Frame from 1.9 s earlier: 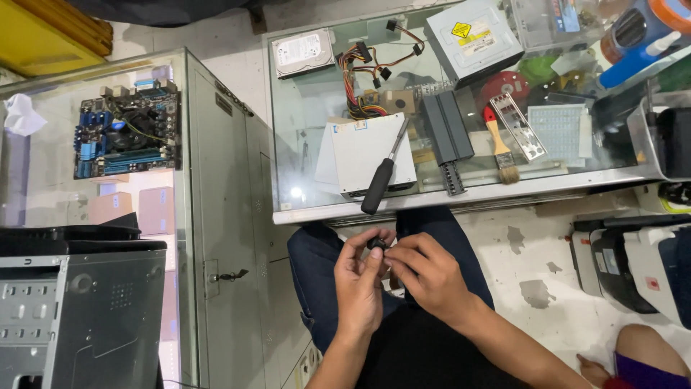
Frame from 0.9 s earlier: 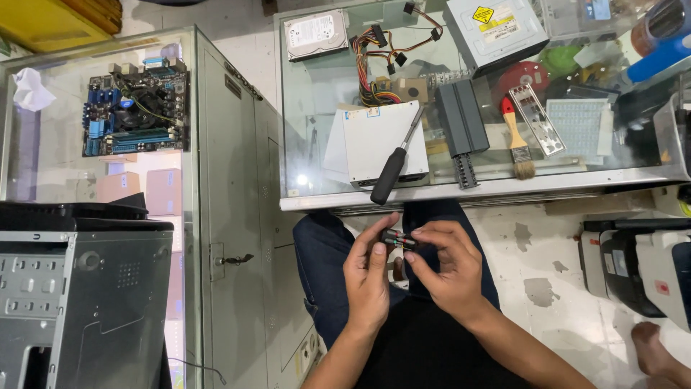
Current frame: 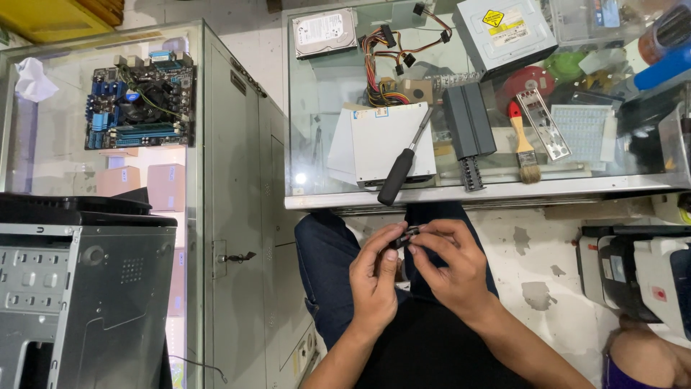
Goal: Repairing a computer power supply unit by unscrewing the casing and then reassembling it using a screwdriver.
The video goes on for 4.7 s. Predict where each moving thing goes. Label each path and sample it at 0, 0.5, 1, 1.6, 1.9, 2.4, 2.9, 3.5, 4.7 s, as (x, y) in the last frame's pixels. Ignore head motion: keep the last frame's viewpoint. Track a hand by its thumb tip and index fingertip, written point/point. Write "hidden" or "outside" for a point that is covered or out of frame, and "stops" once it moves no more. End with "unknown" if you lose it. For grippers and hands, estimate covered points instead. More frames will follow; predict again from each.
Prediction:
black-handled screwdriver: (403, 164) (403, 164) (403, 164) (403, 164) (403, 164) (403, 164) (415, 143) (436, 152) (383, 194)
small black screwdriver bit holder: (403, 238) (405, 236) (402, 238) (394, 233) (396, 225) (401, 217) hidden hidden (391, 175)
left hand: (394, 251)/(400, 231) (396, 250)/(401, 231) (398, 246)/(406, 229) (389, 240)/(392, 222) (391, 232)/(396, 213) (388, 218)/(394, 199) (430, 147)/(402, 132) (431, 161)/(427, 156) (373, 154)/(379, 169)
right hand: (414, 245)/(414, 238) (414, 242)/(414, 236) (417, 242)/(416, 237) (410, 242)/(406, 226) (408, 230)/(408, 221) (421, 216)/(424, 216) (465, 183)/(463, 174) (468, 125)/(469, 117) (411, 189)/(418, 172)

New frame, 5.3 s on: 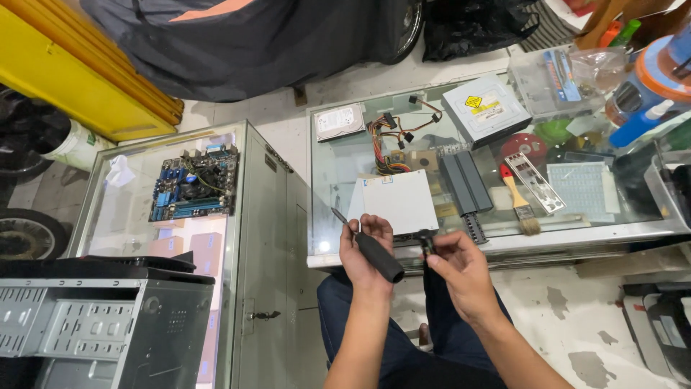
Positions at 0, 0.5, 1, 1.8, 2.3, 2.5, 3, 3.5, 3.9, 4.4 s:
black-handled screwdriver: (371, 250) (387, 250) (391, 252) (382, 224) (383, 212) (381, 212) (382, 212) (374, 211) (384, 235) (476, 238)
small black screwdriver bit holder: (426, 243) (429, 275) hidden hidden hidden hidden hidden hidden hidden hidden
dark grey plastic drive bay covers: (465, 184) (465, 184) (465, 184) (460, 176) (459, 173) (458, 173) (494, 173) (615, 194) stops
left hand: (347, 227)/(356, 232) (362, 232)/(368, 237) (365, 227)/(372, 233) (378, 176)/(384, 189) (375, 179)/(385, 192) (372, 179)/(381, 192) (369, 183)/(381, 194) (362, 188)/(377, 192) (364, 217)/(377, 216) (463, 221)/(477, 231)
right hand: (430, 258)/(437, 246) (421, 277)/(448, 278) (422, 274)/(417, 252) (470, 243)/(453, 198) (470, 209)/(453, 196) (468, 211)/(452, 195) (490, 197)/(507, 177) (601, 222)/(634, 202) (541, 238)/(548, 221) (478, 259)/(468, 248)

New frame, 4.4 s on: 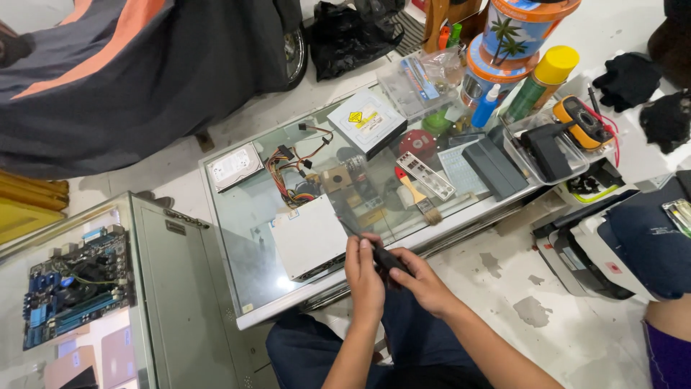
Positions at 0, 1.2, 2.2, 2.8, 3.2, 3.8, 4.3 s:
black-handled screwdriver: (378, 254) (462, 310) (399, 319) (348, 305) (322, 287) (379, 244) (435, 198)
left hand: (363, 241)/(379, 245) (391, 144)/(395, 140) (301, 335)/(299, 330) (245, 334)/(241, 327) (208, 332)/(205, 328) (275, 246)/(261, 227) (343, 213)/(316, 194)
right hand: (390, 270)/(381, 261) (468, 322)/(459, 309) (414, 330)/(418, 304) (360, 312)/(365, 290) (334, 288)/(336, 268) (397, 244)/(395, 231) (450, 196)/(452, 186)

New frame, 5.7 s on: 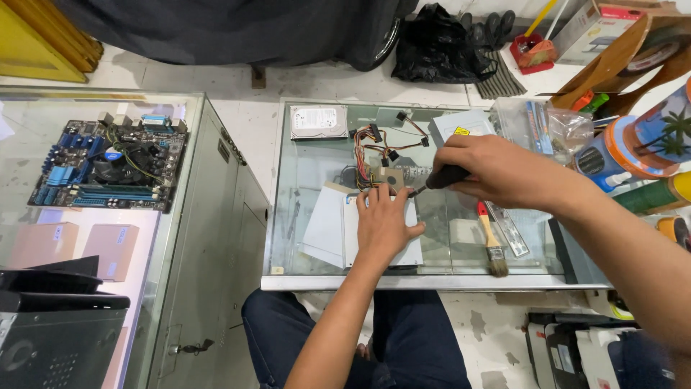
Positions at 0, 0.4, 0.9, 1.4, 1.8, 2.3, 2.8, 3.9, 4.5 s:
black-handled screwdriver: (441, 178) (439, 170) (429, 171) (435, 171) (430, 177) (427, 181) (432, 171) (428, 173) (429, 165)
right hand: (454, 189)/(443, 177) (440, 176)/(453, 157) (440, 183)/(428, 163) (429, 151)/(458, 140) (427, 168)/(447, 152) (424, 173)/(437, 146) (437, 183)/(431, 138) (419, 155)/(447, 129) (432, 173)/(431, 146)

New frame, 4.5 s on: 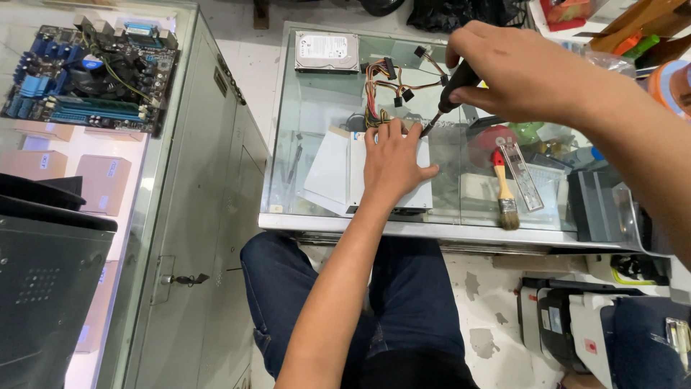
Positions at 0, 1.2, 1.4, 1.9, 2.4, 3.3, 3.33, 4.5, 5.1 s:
black-handled screwdriver: (453, 90) (478, 87) (479, 87) (476, 88) (478, 88) (471, 86) (471, 85) (470, 95) (413, 93)
left hand: (438, 167)/(416, 128) (446, 124)/(444, 122) (444, 125)/(450, 120) (446, 124)/(447, 120) (451, 126)/(450, 119) (447, 122)/(442, 121) (447, 121)/(441, 121) (433, 127)/(431, 109) (359, 158)/(360, 138)
right hand: (457, 99)/(459, 66) (476, 89)/(491, 39) (495, 80)/(510, 65) (495, 77)/(515, 60) (503, 80)/(526, 65) (490, 85)/(510, 61) (489, 85)/(508, 59) (478, 84)/(489, 62) (433, 83)/(423, 55)

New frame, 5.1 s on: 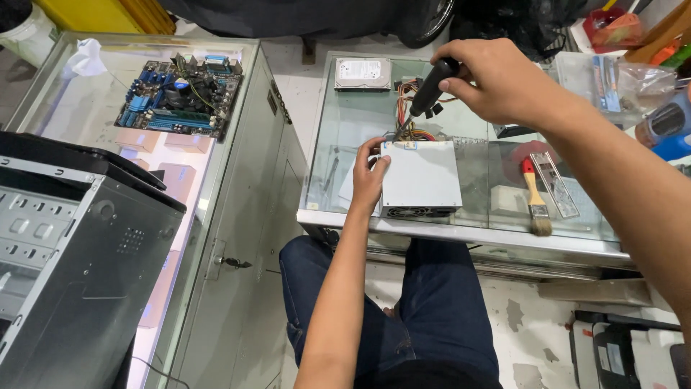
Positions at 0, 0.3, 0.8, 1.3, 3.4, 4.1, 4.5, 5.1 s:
black-handled screwdriver: (428, 93) (418, 93) (412, 97) (413, 97) hidden hidden (455, 105) (520, 166)
left hand: (385, 158)/(386, 141) (386, 159)/(387, 142) (386, 160)/(387, 141) (386, 161)/(389, 143) (390, 162)/(389, 143) (389, 164)/(387, 145) (390, 158)/(389, 139) (450, 210)/(445, 203)
right hand: (444, 83)/(435, 61) (434, 85)/(425, 62) (430, 88)/(420, 65) (435, 92)/(417, 70) unknown

